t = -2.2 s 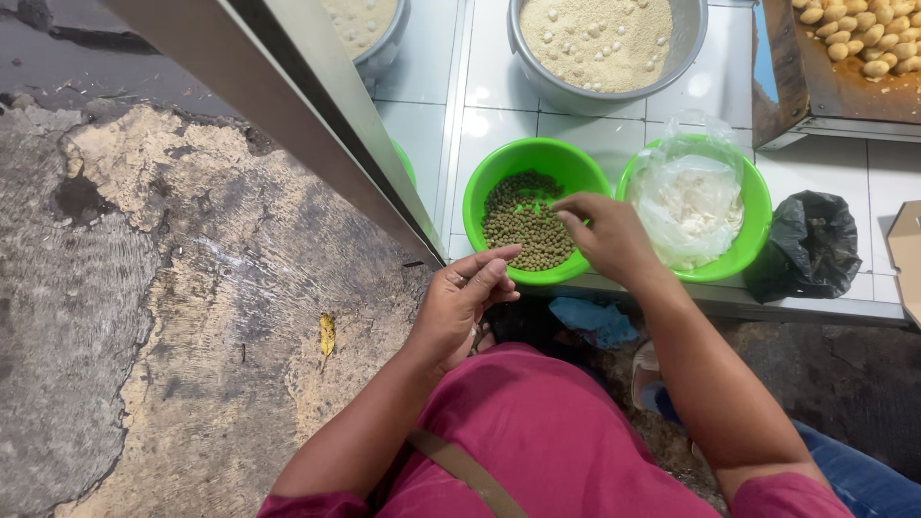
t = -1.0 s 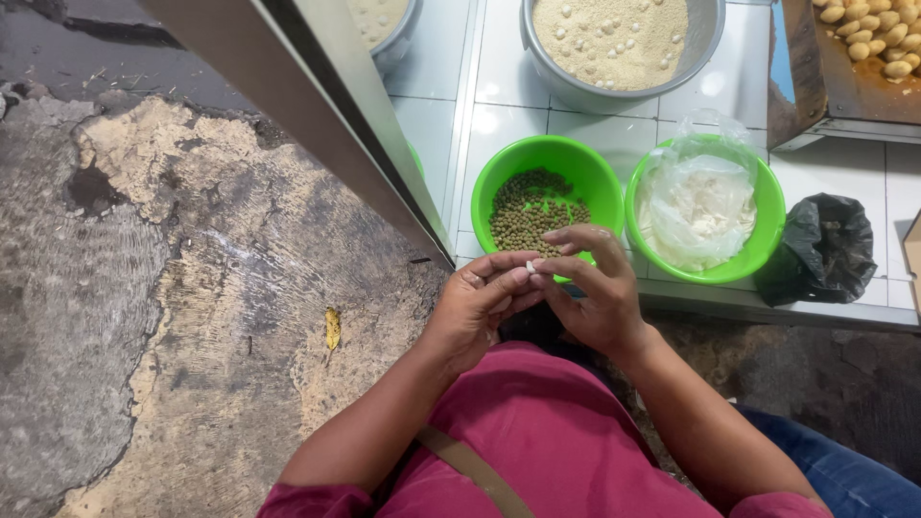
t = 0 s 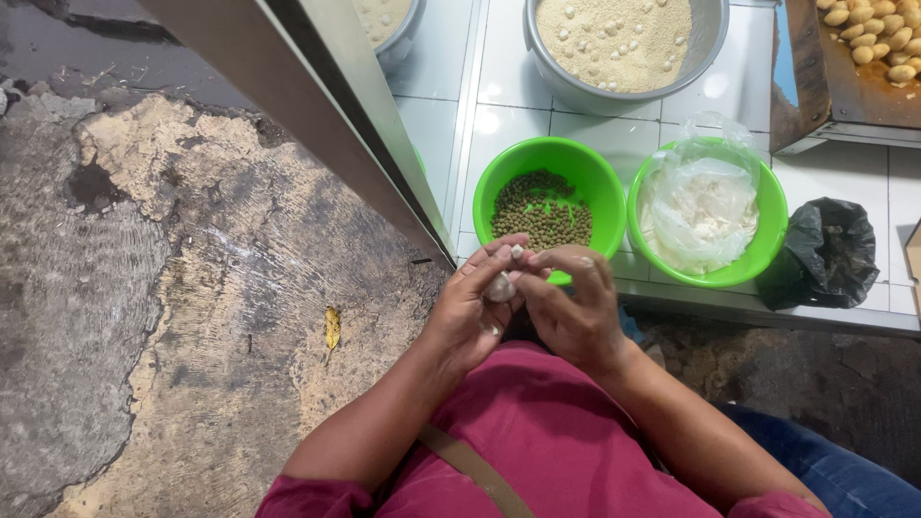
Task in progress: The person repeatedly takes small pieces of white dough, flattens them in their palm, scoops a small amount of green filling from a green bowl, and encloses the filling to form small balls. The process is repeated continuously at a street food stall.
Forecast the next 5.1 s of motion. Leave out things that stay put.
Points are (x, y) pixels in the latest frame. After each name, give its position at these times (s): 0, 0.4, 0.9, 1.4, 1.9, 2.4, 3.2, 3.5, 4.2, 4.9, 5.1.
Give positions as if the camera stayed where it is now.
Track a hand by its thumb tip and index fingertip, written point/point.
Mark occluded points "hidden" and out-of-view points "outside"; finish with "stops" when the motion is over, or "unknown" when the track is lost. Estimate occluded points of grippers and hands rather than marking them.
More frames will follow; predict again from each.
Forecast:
lump of white dough: (499, 288) (508, 300) (511, 282) (515, 264) hidden hidden hidden (500, 298) (498, 286) (509, 305) (513, 308)
small white dough piece: hidden hidden hidden hidden (515, 260) (514, 260) (513, 260) (533, 267) (513, 250) (532, 273) hidden
left hand: (504, 250)/(522, 238) (522, 267)/(532, 249) (525, 285)/(542, 250) (517, 263)/(529, 256) (505, 254)/(525, 242) (509, 274)/(517, 253) (509, 263)/(517, 249) (518, 264)/(533, 254) (502, 249)/(509, 241) (527, 264)/(538, 253) (525, 275)/(554, 261)
right hand: (521, 280)/(512, 265) (540, 279)/(536, 260) (637, 204)/(662, 161) (541, 276)/(539, 260) (580, 220)/(569, 206) (548, 243)/(548, 237) (523, 272)/(518, 258) (534, 280)/(537, 247) (528, 284)/(516, 269) (542, 285)/(534, 263) (587, 246)/(599, 231)

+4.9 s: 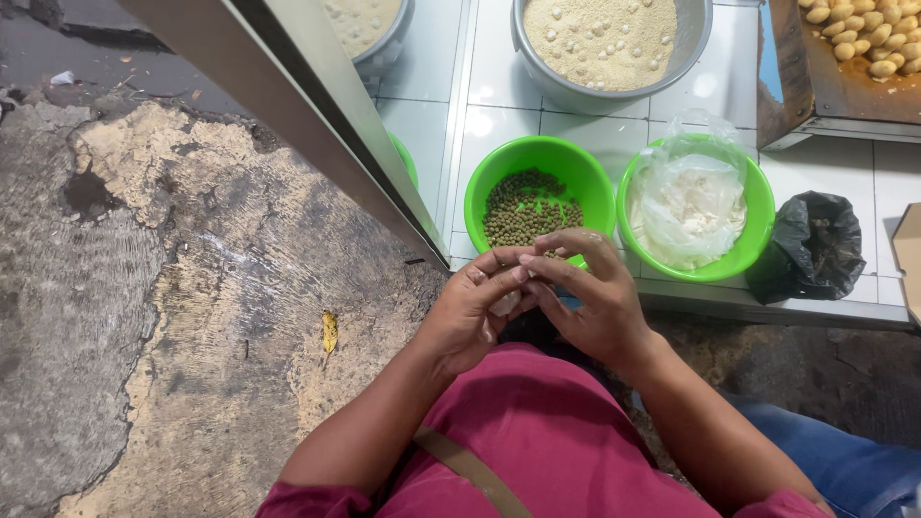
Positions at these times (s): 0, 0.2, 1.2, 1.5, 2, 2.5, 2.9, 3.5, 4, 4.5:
lump of white dough: (505, 304) (509, 307) (498, 284) hidden hidden hidden hidden hidden (506, 288) (514, 301)
small white dough piece: hidden hidden (537, 260) (518, 256) (513, 260) (508, 264) (529, 260) (525, 255) (521, 251) (537, 273)
left hand: (523, 263)/(534, 252) (521, 274)/(550, 259) (499, 252)/(524, 262) (506, 257)/(522, 247) (516, 276)/(524, 257) (493, 260)/(505, 236) (514, 264)/(528, 251) (516, 261)/(531, 252) (506, 251)/(524, 240) (528, 265)/(542, 252)
right hand: (538, 283)/(530, 261) (582, 244)/(594, 229) (543, 273)/(537, 254) (576, 217)/(573, 213) (546, 245)/(547, 238) (533, 237)/(530, 226) (536, 270)/(534, 255) (540, 281)/(538, 260) (525, 283)/(521, 275) (546, 281)/(539, 261)

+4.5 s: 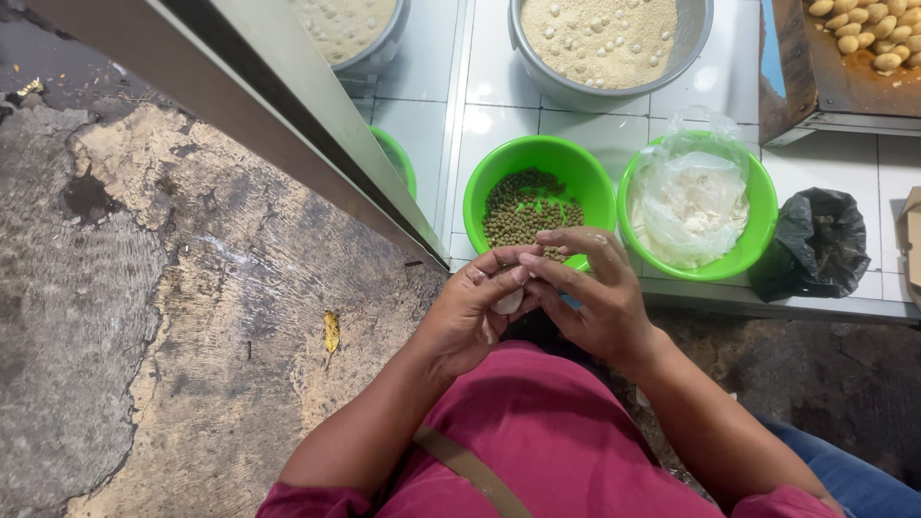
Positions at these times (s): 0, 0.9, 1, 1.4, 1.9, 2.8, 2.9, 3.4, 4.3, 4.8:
lump of white dough: (508, 301) (518, 272) (514, 270) (495, 275) (470, 281) (497, 295) (501, 297) (502, 298) (504, 300) (502, 289)
left hand: (521, 264)/(535, 250) (518, 262)/(529, 252) (501, 254)/(518, 252) (510, 259)/(527, 248) (506, 276)/(514, 253) (511, 270)/(525, 256) (515, 268)/(522, 258) (512, 264)/(526, 258) (518, 261)/(533, 246) (504, 254)/(517, 226)
right hand: (539, 280)/(530, 260) (537, 276)/(535, 259) (543, 265)/(535, 249) (564, 239)/(561, 231) (543, 243)/(543, 233) (527, 269)/(525, 255) (532, 277)/(535, 251) (531, 275)/(529, 261) (534, 282)/(525, 258) (571, 207)/(558, 193)

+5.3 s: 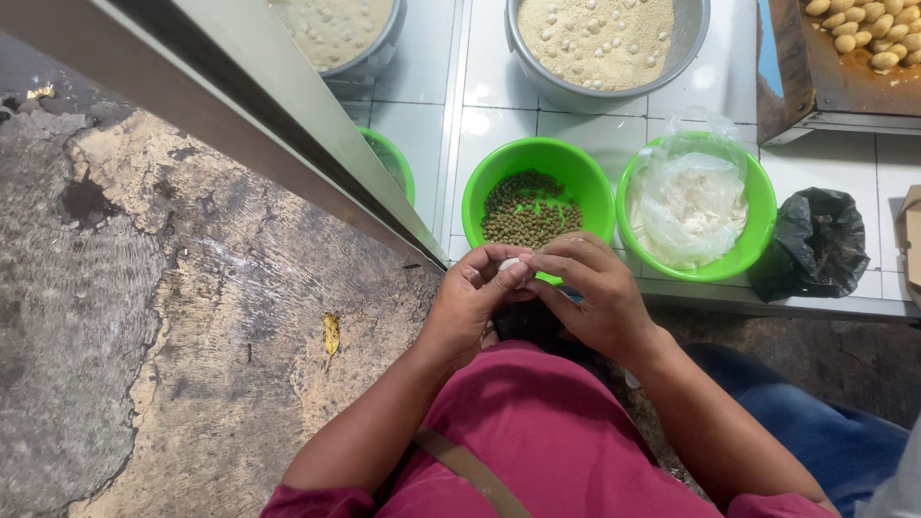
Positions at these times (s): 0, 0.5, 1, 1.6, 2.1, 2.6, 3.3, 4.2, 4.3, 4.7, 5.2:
lump of white dough: (511, 269) (505, 308) hidden hidden hidden (500, 301) (509, 303) (520, 264) (521, 260) hidden hidden
small white dough piece: hidden hidden (507, 261) (517, 268) (518, 265) (525, 271) hidden hidden hidden hidden hidden
left hand: (517, 267)/(525, 258) (519, 273)/(533, 264) (501, 264)/(517, 247) (512, 276)/(520, 258) (514, 267)/(524, 249) (517, 266)/(520, 259) (521, 273)/(531, 250) (521, 249)/(534, 235) (524, 257)/(532, 246) (516, 260)/(532, 253) (494, 266)/(500, 245)
right hand: (535, 284)/(531, 261) (542, 280)/(535, 263) (539, 237)/(538, 230) (531, 230)/(531, 226) (524, 275)/(523, 261) (529, 284)/(536, 264) (535, 287)/(533, 266) (531, 281)/(529, 264) (541, 267)/(539, 251) (552, 264)/(540, 241) (515, 225)/(506, 203)

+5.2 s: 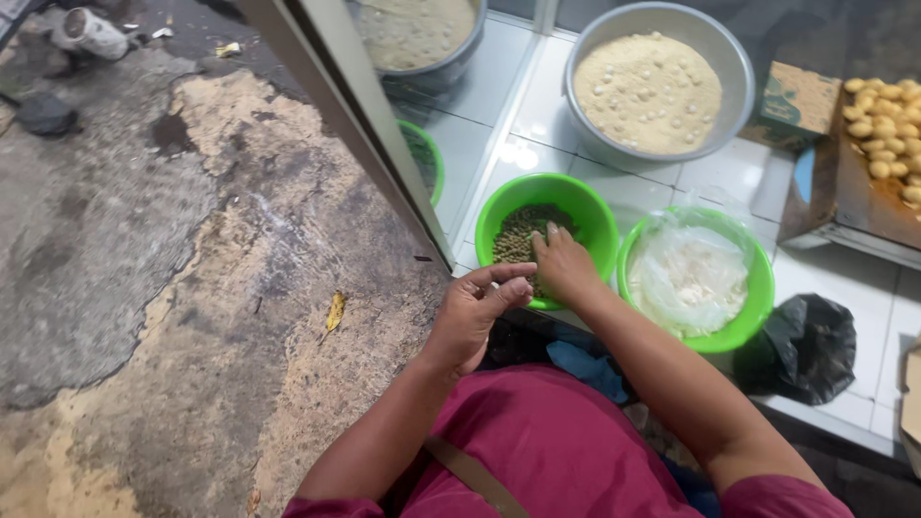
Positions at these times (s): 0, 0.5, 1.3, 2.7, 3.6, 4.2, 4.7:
left hand: (523, 284)/(531, 267) (497, 261)/(507, 244) (535, 278)/(542, 267) (551, 287)/(568, 271) (424, 261)/(476, 276) (425, 255)/(479, 269) (425, 240)/(473, 259)
right hand: (542, 259)/(539, 237) (540, 256)/(542, 247) (544, 295)/(543, 277) (644, 218)/(633, 224) (625, 91)/(630, 71) (620, 99)/(625, 84) (623, 109)/(628, 96)

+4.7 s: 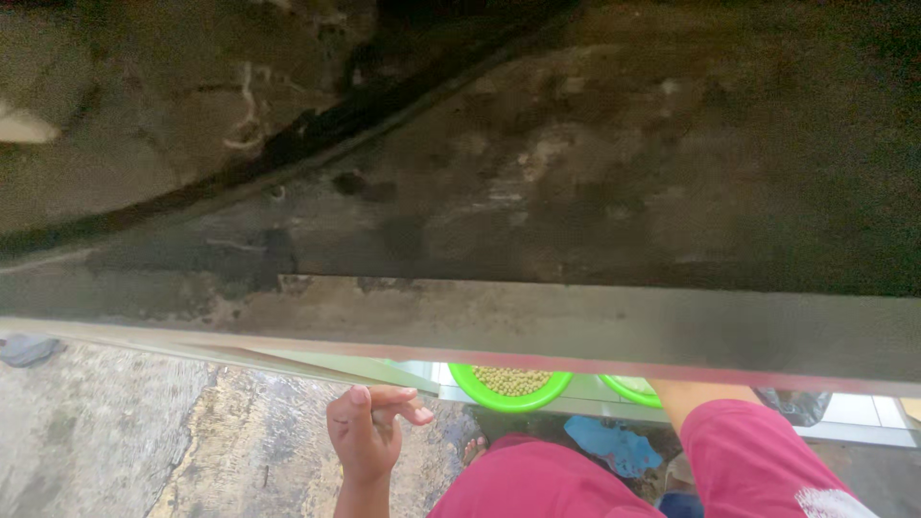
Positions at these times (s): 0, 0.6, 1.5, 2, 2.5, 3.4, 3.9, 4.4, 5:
lump of white dough: hidden hidden (525, 377) hidden hidden hidden (503, 414) stops
left hand: (353, 391)/(403, 396) (351, 389)/(400, 392) (529, 375)/(536, 368) (521, 369)/(535, 368) (506, 381)/(517, 373) (509, 381)/(520, 370) (511, 384)/(525, 382) (514, 395)/(531, 378) (502, 386)/(528, 370)
right hand: (527, 225)/(532, 212) (528, 232)/(532, 222) (540, 394)/(539, 379) (540, 387)/(532, 367) (558, 360)/(550, 355) (519, 397)/(514, 385) (523, 402)/(526, 382) (524, 410)/(523, 392) (560, 343)/(558, 316)

